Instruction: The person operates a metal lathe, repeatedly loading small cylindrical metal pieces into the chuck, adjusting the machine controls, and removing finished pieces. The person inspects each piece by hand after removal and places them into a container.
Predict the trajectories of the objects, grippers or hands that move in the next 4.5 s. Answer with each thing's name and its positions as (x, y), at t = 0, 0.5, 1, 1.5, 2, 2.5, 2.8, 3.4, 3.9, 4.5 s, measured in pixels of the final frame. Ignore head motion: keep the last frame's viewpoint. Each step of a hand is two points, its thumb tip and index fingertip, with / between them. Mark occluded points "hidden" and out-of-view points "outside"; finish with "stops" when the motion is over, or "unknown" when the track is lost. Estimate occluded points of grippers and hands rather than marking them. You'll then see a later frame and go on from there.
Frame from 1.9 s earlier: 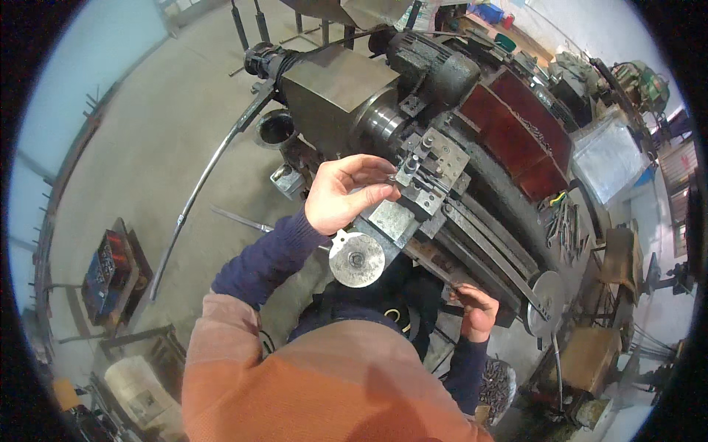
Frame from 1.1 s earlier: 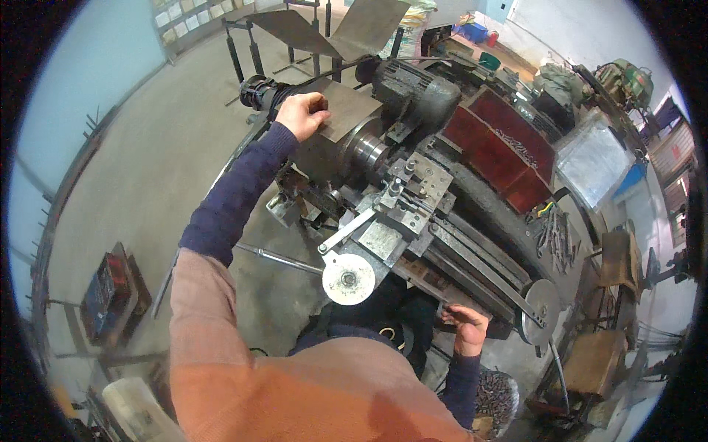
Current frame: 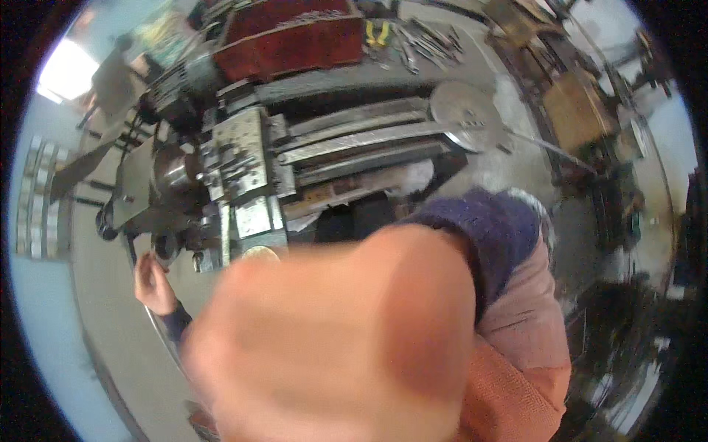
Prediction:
small cylindrical metal piece: hidden hidden hidden hidden hidden (376, 197) (354, 203) (348, 209) (344, 213) (329, 217)
left hand: (153, 258)/(147, 248) (212, 264)/(211, 255) (215, 266)/(214, 260) (218, 265)/(216, 259) (213, 268)/(210, 254) (293, 235)/(296, 214) (315, 235)/(320, 222) (318, 224)/(322, 216) (321, 227)/(321, 219) (310, 228)/(313, 225)
right hand: (273, 360)/(273, 331) (340, 381)/(342, 358) (521, 278)/(524, 263) (508, 261)/(518, 260) (522, 261)/(527, 255) (392, 251)/(370, 213) (366, 248)/(339, 220) (367, 245)/(332, 221) (358, 255)/(332, 228) (347, 256)/(317, 233)

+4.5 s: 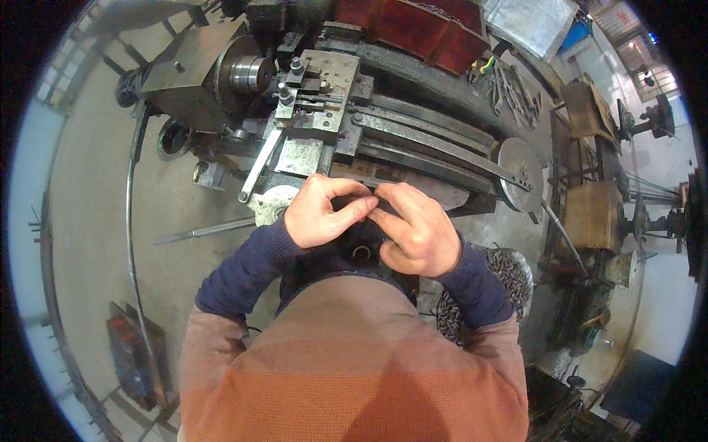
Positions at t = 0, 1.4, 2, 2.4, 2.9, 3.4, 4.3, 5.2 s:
small cylindrical metal piece: (374, 197) hidden (285, 80) (291, 82) (281, 83) stops
long steel collet lever: (129, 221) (129, 221) (130, 209) (126, 207) (103, 190) (97, 215) stops
carriage lever with large disc: (564, 235) (564, 235) (564, 235) (564, 235) (564, 235) (564, 235) (547, 251) (528, 249)
left hand: (370, 201)/(368, 199) (247, 154)/(249, 144) (139, 246)/(133, 243) (126, 247)/(120, 242) (102, 215)/(98, 209) (203, 180)/(200, 175) (160, 256)/(164, 253) (155, 243)/(157, 240)
right hand: (392, 244)/(378, 210) (305, 139)/(286, 127) (288, 79)/(283, 76) (290, 81)/(285, 78) (282, 81)/(282, 76) (483, 131)/(474, 106) (542, 261)/(548, 260) (522, 267)/(531, 266)

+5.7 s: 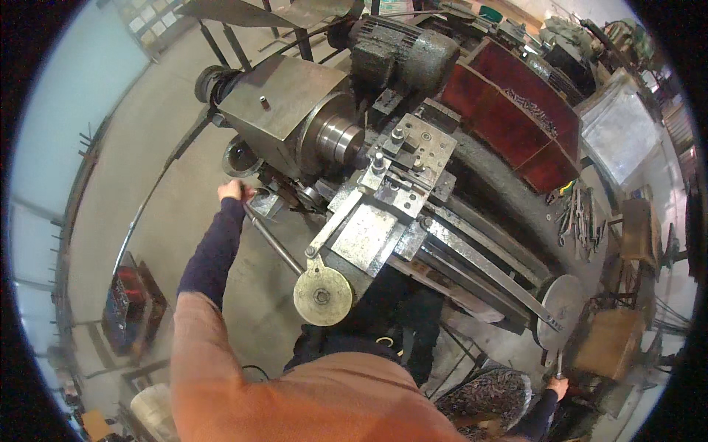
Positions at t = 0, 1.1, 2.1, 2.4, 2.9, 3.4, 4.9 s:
small cylindrical metal piece: (364, 149) (364, 149) (364, 149) (359, 159) (348, 181) (333, 214) (365, 148)
long steel collet lever: (142, 208) (142, 208) (142, 208) (142, 208) (178, 202) (151, 234) (180, 202)
cross-slide lever with round disc: (271, 238) (272, 234) (249, 234) stops
carriage lever with large disc: (559, 367) (571, 364) (563, 396) stops
lathe carriage with tool post: (409, 168) (412, 170) (381, 174) stops
left hand: (237, 184)/(239, 187) (252, 175)/(253, 180) (264, 207)/(260, 201) (197, 175)/(195, 165) (186, 228)/(170, 225) (309, 220)/(334, 233) (182, 235)/(174, 235)
right hand: (552, 381)/(557, 383) (570, 365)/(577, 367) (552, 295)/(558, 273) (399, 172)/(391, 150) (362, 157)/(365, 149) (341, 262)/(321, 233) (367, 157)/(368, 147)

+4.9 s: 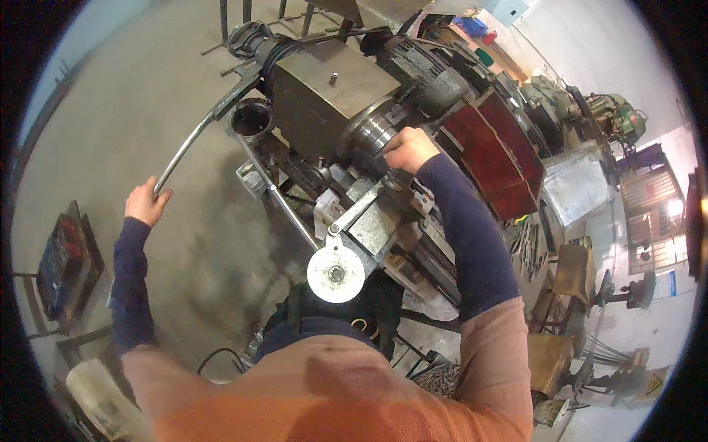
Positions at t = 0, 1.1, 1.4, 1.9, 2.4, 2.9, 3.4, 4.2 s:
long steel collet lever: (183, 151) (157, 134) stops
cross-slide lever with round disc: (284, 208) (284, 208) (284, 208) (294, 212) (305, 213) (301, 211) (286, 199) (286, 199)
carriage lever with large disc: (519, 378) (519, 378) (512, 362) (493, 369) (488, 372) (514, 363) (518, 378) (518, 378)
lathe carriage with tool post: (432, 179) (432, 179) (432, 179) (437, 176) (446, 181) (440, 183) (430, 181) (430, 181)
left hand: (165, 191)/(154, 189) (231, 172)/(228, 168) (227, 160)/(222, 151) (247, 151)/(241, 150) (250, 147)/(243, 147) (251, 147)/(247, 146) (243, 172)/(234, 164) (204, 136)/(204, 126)
right hand: (391, 159)/(389, 151) (503, 291)/(507, 276) (509, 360)/(517, 358) (483, 383)/(488, 386) (473, 386)/(478, 390) (508, 364)/(512, 368) (465, 373)/(479, 369) (432, 191)/(434, 167)

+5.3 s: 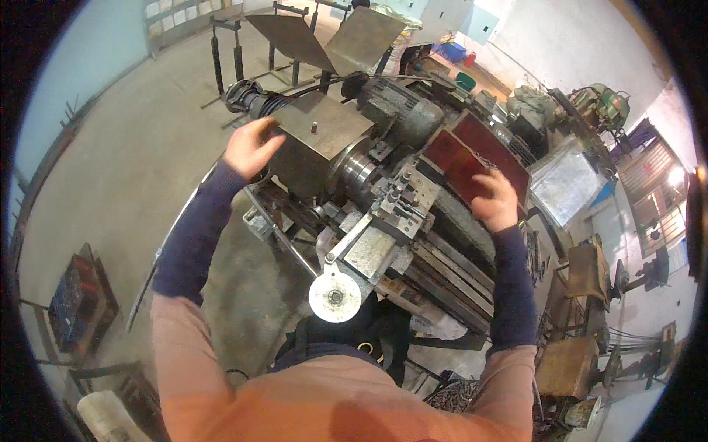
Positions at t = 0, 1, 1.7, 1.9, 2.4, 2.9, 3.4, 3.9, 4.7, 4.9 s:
small cylindrical metal piece: (314, 128) (383, 260) (383, 267) (383, 271) (399, 264) (373, 183) hidden hidden hidden hidden
long steel collet lever: (185, 208) (185, 208) (185, 208) (185, 208) (185, 208) (185, 208) (196, 196) (188, 204) (157, 174) (161, 197)
left hand: (280, 141)/(273, 126) (384, 270)/(387, 262) (374, 272)/(383, 262) (374, 275)/(383, 265) (345, 254)/(352, 242) (172, 209)/(169, 204) (182, 229)/(170, 234) (180, 231)/(175, 228) (144, 185)/(144, 187) (155, 203)/(154, 203)
right hand: (479, 200)/(480, 177) (415, 302)/(400, 275) (397, 302)/(384, 276) (399, 297)/(387, 280) (429, 285)/(401, 273) (382, 192)/(381, 184) (381, 199)/(378, 191) (384, 193)/(378, 183) (393, 188)/(388, 180) (390, 187)/(384, 177)

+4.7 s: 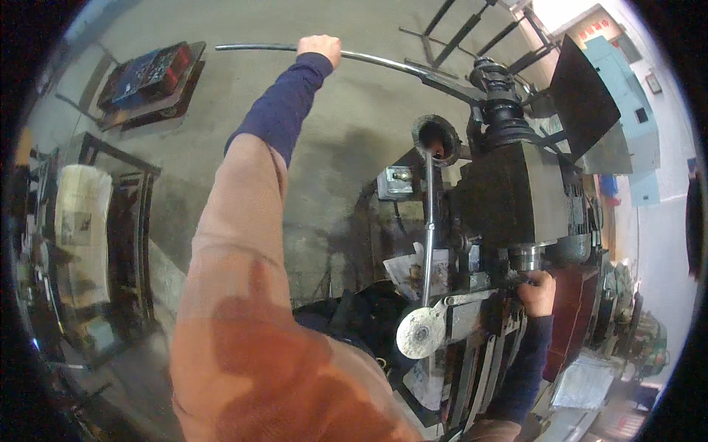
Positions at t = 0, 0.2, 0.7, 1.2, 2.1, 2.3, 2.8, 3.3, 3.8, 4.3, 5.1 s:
long steel collet lever: (354, 55) (344, 83) (367, 82) (367, 82) (367, 82) (367, 82) (367, 82) (367, 82) (367, 82) (367, 82) (401, 127)
cross-slide lever with round disc: (429, 238) (429, 238) (429, 238) (429, 238) (418, 245) (423, 252) (433, 257) (440, 250) stops
lathe carriage with tool post: (512, 304) (512, 304) (512, 304) (512, 304) (524, 307) stops
left hand: (328, 50)/(325, 51) (327, 78)/(326, 77) (386, 169)/(382, 157) (380, 156)/(382, 150) (408, 153)/(406, 148) (410, 152)/(407, 147) (410, 150)/(408, 151) (385, 145)/(384, 135) (385, 164)/(381, 153) (388, 136)/(392, 127) (345, 137)/(331, 122)
right hand: (524, 285)/(527, 275) (523, 283)/(526, 270) (512, 377)/(526, 361) outside outside outside outside outside (422, 439)/(430, 438) (528, 349)/(542, 336) (522, 295)/(529, 287)

